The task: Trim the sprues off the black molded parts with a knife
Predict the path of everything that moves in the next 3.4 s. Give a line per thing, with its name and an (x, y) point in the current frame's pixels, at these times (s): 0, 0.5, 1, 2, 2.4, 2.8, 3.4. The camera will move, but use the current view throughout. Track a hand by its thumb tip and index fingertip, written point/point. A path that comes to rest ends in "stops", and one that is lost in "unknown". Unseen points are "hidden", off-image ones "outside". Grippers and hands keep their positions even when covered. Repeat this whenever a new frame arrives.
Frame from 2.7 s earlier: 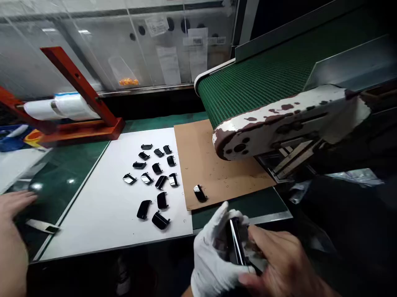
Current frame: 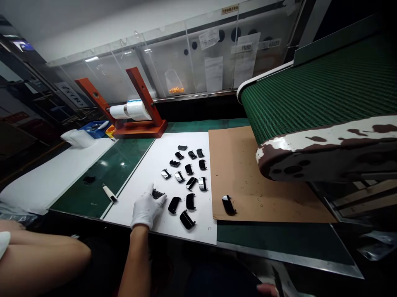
cream-handled utility knife: hidden hidden (287, 269) (309, 275) (298, 285) (295, 281) hidden
glossy black molded part: (229, 205) (229, 204) (238, 221) (252, 249) (267, 271) (273, 282) (269, 275)
left hand: (164, 194)/(154, 185) (238, 223)/(229, 185) (239, 234)/(234, 196) (275, 292)/(244, 208) outside/(254, 219) outside/(262, 224) outside/(255, 222)

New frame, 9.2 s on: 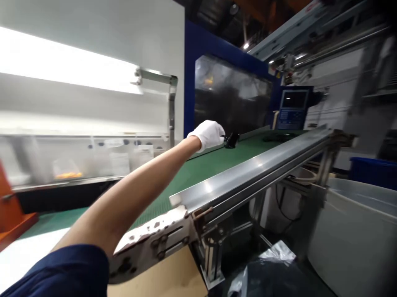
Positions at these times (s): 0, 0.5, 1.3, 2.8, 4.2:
glossy black molded part: (232, 140) outside outside outside hidden
curved black plastic sprue: (224, 136) outside outside outside hidden
left hand: (223, 140)/(222, 138) outside outside outside outside

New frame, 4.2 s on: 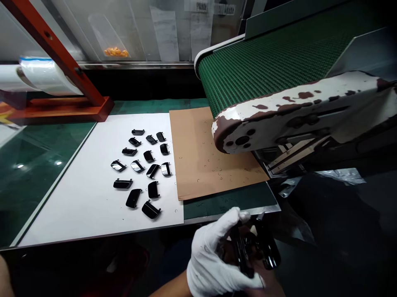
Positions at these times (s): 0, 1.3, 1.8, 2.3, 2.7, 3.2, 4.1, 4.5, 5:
cream-handled utility knife: hidden hidden (318, 275) (326, 267) (306, 252) (271, 240) (287, 237) (273, 230) (271, 245)
glossy black molded part: (242, 250) (245, 280) (246, 252) (205, 199) (196, 185) stops
glossy black molded part: hidden hidden (293, 262) (305, 241) (266, 241) (239, 237) (231, 230) (231, 227) (226, 257)
curved black plastic sprue: hidden hidden (264, 247) (280, 247) (285, 237) (257, 231) (248, 224) (241, 223) (243, 253)
left hand: (267, 274)/(240, 212) (276, 294)/(268, 254) (273, 271)/(268, 234) (211, 205)/(212, 184) (200, 194)/(200, 179) (254, 281)/(235, 199) (241, 248)/(234, 200) (231, 234)/(240, 205) (233, 275)/(230, 230)

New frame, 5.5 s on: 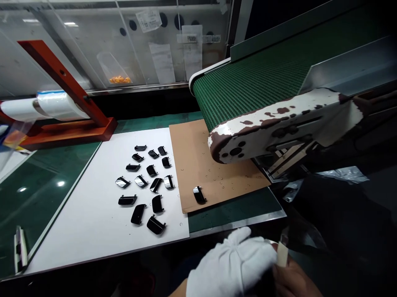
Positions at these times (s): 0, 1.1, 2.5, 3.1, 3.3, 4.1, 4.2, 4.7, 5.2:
cream-handled utility knife: (282, 253) hidden hidden hidden hidden (273, 255) (278, 247) (309, 262) (297, 276)
glossy black molded part: hidden (243, 237) (253, 260) (248, 257) (245, 257) (246, 253) (244, 251) (241, 246) (245, 236)
left hand: (279, 286)/(284, 258) (259, 259)/(245, 213) (274, 296)/(252, 227) (139, 230)/(144, 232) (117, 223)/(116, 232) (120, 226)/(119, 234) (116, 224)/(116, 233) (267, 276)/(249, 216) (263, 261)/(244, 205)
right hand: (266, 254)/(249, 261) (317, 209)/(302, 209) outside/(265, 258) (260, 294)/(265, 257) (260, 290)/(266, 257) outside/(272, 268) (300, 279)/(264, 256) (275, 253)/(270, 233) (259, 256)/(255, 252)

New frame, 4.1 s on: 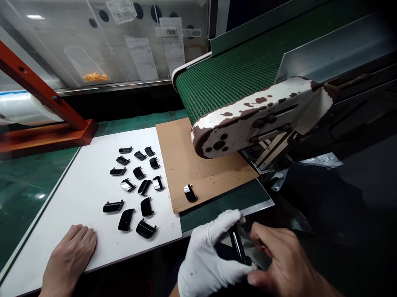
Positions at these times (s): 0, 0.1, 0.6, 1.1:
cream-handled utility knife: (259, 245) (263, 237) (293, 247) (283, 263)
glossy black molded part: (238, 246) (236, 245) (229, 240) (232, 231)
left hand: (103, 237)/(102, 245) (96, 236)/(98, 246) (255, 267)/(235, 210) (251, 253)/(230, 199)
right hand: (257, 289)/(260, 258) (283, 266)/(252, 247) (262, 243)/(258, 224) (247, 248)/(243, 245)

